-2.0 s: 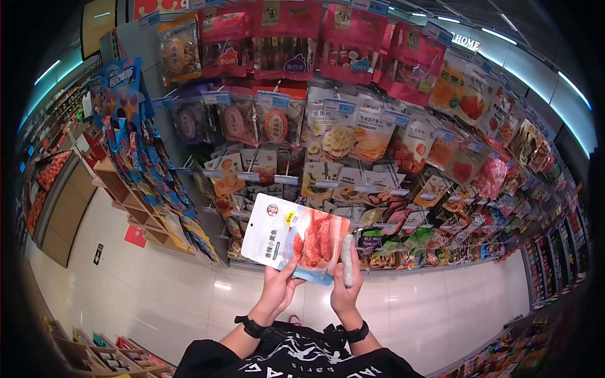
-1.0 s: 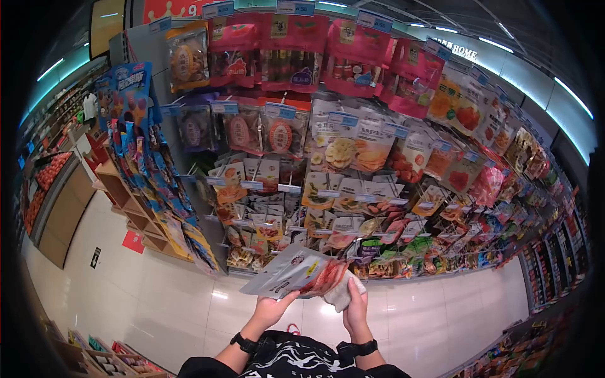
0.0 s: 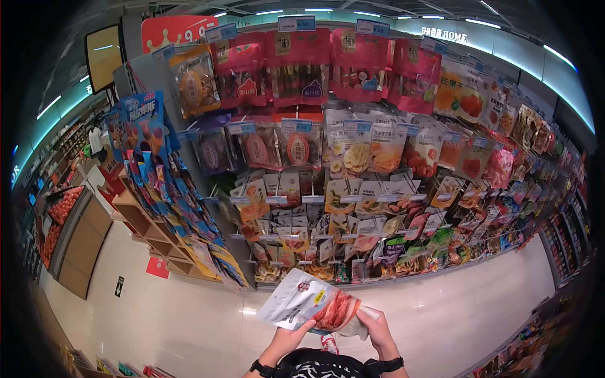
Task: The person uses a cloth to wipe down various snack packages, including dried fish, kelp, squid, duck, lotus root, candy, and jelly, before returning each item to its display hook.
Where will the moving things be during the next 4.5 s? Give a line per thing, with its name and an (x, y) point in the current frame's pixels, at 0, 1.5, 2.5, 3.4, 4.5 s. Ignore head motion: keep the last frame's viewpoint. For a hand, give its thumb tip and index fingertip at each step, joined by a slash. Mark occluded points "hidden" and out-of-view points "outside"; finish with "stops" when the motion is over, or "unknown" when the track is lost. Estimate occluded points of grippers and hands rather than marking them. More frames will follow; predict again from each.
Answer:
white wiping cloth: (357, 324) (380, 321) (349, 328) (343, 261) (331, 229)
white and red dried fish pouch: (310, 303) (344, 293) (316, 299) (328, 249) (323, 215)
left hand: (313, 322)/(310, 310) (346, 310)/(344, 296) (322, 316)/(318, 303) (318, 255)/(318, 248) (307, 202)/(307, 194)
right hand: (361, 308)/(355, 307) (398, 301)/(386, 299) (357, 316)/(349, 314) (341, 245)/(341, 247) (332, 212)/(332, 216)

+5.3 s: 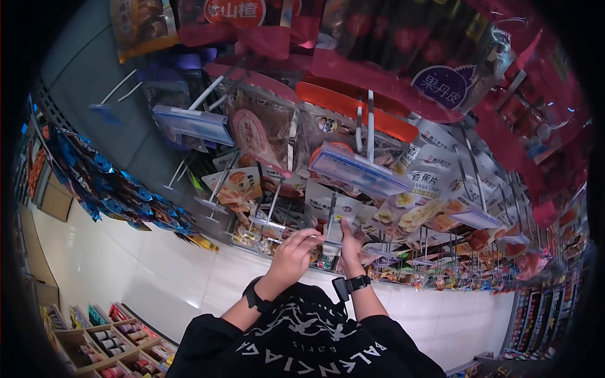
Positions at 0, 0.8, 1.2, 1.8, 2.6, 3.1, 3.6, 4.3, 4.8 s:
white wiping cloth: (333, 244) (373, 238) (373, 238) (366, 272) outside outside outside outside outside
white and red dried fish pouch: (336, 215) (330, 202) stops
white and yellow kelp knot pouch: hidden hidden hidden (360, 240) (316, 363) outside outside outside (251, 377)
left hand: (309, 248)/(323, 239) (310, 255)/(322, 240) (310, 266)/(314, 247) (307, 302)/(310, 284) (303, 370)/(305, 364) outside outside outside outside
right hand: (344, 221)/(343, 220) (384, 231)/(400, 221) (381, 229)/(388, 225) (383, 258)/(385, 253) (369, 374)/(374, 363) outside outside outside outside

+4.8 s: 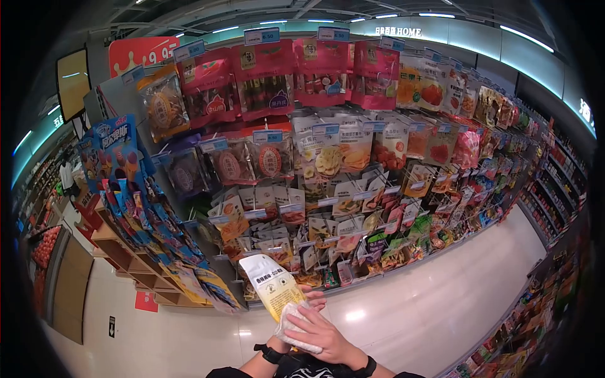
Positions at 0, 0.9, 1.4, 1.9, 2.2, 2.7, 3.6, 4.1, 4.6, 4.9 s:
white wiping cloth: (298, 329) (338, 312) (349, 309) (371, 298) (364, 268) (324, 268) (352, 255) (344, 239) stops
white and yellow kelp knot pouch: (277, 293) (319, 310) (330, 306) (340, 297) (334, 282) (322, 262) (328, 217) (331, 213) (330, 208) (329, 209)
left hand: (292, 292)/(307, 288) (327, 301)/(333, 296) (328, 297)/(338, 300) (319, 292)/(321, 296) (318, 288)/(318, 291) (307, 271)/(309, 278) (322, 215)/(311, 203) (325, 206)/(319, 195) stops
right hand: (299, 346)/(288, 328) (329, 324)/(330, 301) (347, 313)/(344, 291) (362, 291)/(355, 283) (359, 271)/(369, 254) (323, 271)/(321, 263) (345, 241)/(345, 240) (339, 227)/(340, 227) (337, 223)/(338, 223) (337, 223)/(337, 223)

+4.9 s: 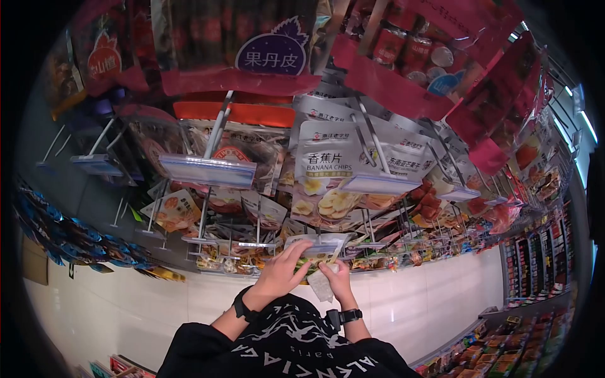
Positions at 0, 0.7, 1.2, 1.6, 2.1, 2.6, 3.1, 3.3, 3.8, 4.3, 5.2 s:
white wiping cloth: (321, 284) (315, 263) (318, 255) (341, 259) (347, 252) (349, 258) (364, 323) (382, 335) (419, 336) (414, 355) (421, 344)
white and yellow kelp knot pouch: (317, 253) (299, 233) (294, 232) hidden hidden hidden hidden hidden hidden hidden hidden
white kelp and bamboo shoot pouch: hidden hidden hidden hidden hidden (360, 231) (352, 287) (361, 309) (382, 326) (408, 332) (389, 337)
left hand: (310, 264)/(308, 243) (300, 273)/(294, 239) (277, 261)/(270, 233) (292, 268)/(288, 243) (299, 275)/(300, 254) (298, 283)/(301, 267) (328, 298)/(314, 280) (342, 321)/(341, 309) (372, 343)/(371, 336) (399, 356)/(398, 348) (374, 367)/(376, 362)
right hand: (321, 264)/(322, 260) (318, 246)/(320, 242) (321, 237)/(325, 233) (348, 243)/(362, 238) (355, 237)/(373, 228) (362, 246)/(363, 246) (364, 302)/(361, 301) (383, 316)/(377, 311) (431, 329)/(428, 322) (407, 366)/(417, 354) (420, 351)/(418, 339)

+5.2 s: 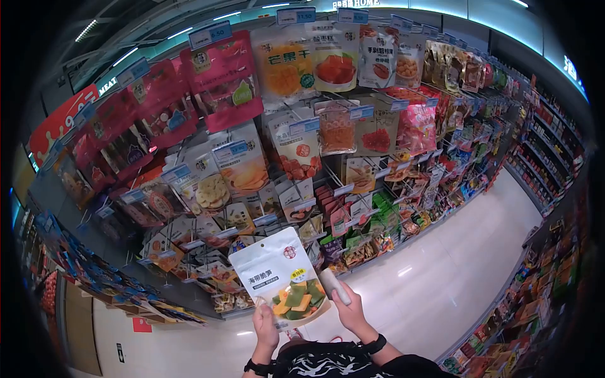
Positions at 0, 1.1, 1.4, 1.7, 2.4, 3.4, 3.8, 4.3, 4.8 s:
white wiping cloth: (335, 285) (248, 299) (260, 269) (265, 255) (275, 257) (294, 227) (286, 223) (279, 214) (279, 211)
white kelp and bamboo shoot pouch: (280, 279) (256, 278) (282, 282) (269, 288) (254, 268) (278, 234) (268, 232) (270, 223) (270, 219)
left hand: (263, 304)/(275, 305) (265, 282)/(278, 279) (253, 277)/(266, 279) (254, 279)/(261, 284) (236, 265)/(242, 265) (255, 227)/(251, 212) (261, 226)/(257, 219) (265, 218)/(259, 218) (267, 215)/(259, 216)
right hand: (333, 293)/(331, 282) (247, 316)/(234, 292) (273, 299)/(272, 278) (281, 257)/(269, 254) (264, 257)/(270, 253) (285, 228)/(287, 227) (280, 228)/(280, 223) (273, 217)/(276, 216) (275, 215)/(275, 213)

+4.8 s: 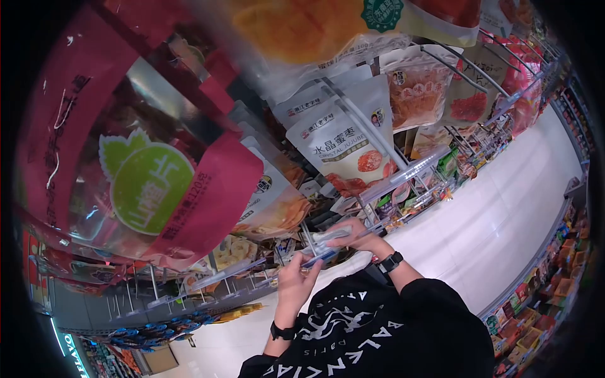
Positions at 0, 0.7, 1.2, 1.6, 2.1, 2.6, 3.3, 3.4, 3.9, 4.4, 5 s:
white wiping cloth: (334, 234) (347, 227) (356, 222) (372, 207) (369, 203) (394, 254) (449, 276) (432, 290) (422, 309) (361, 338) (321, 317)
white kelp and bamboo shoot pouch: (321, 243) (321, 218) (316, 219) (312, 220) (308, 221) stops
white and orange squid pouch: hidden hidden hidden hidden (350, 208) (372, 236) (409, 296) (412, 299) (413, 332) (336, 320) (307, 299)
left hand: (321, 263)/(309, 264) (327, 259)/(312, 262) (328, 258)/(316, 257) (326, 262)/(315, 257) (326, 287)/(295, 271) (366, 302)/(355, 288) (402, 297)/(404, 288) (398, 297)/(405, 289) (403, 327)/(406, 321) (324, 322)/(340, 308) (300, 302)/(315, 290)
right hand: (329, 246)/(328, 236) (313, 220)/(316, 210) (352, 224)/(354, 212) (373, 194)/(380, 176) (368, 191)/(368, 182) (391, 239)/(394, 238) (450, 280)/(461, 261) (434, 298)/(436, 288) (426, 317)/(424, 304) (381, 339)/(356, 341) (342, 321)/(312, 322)

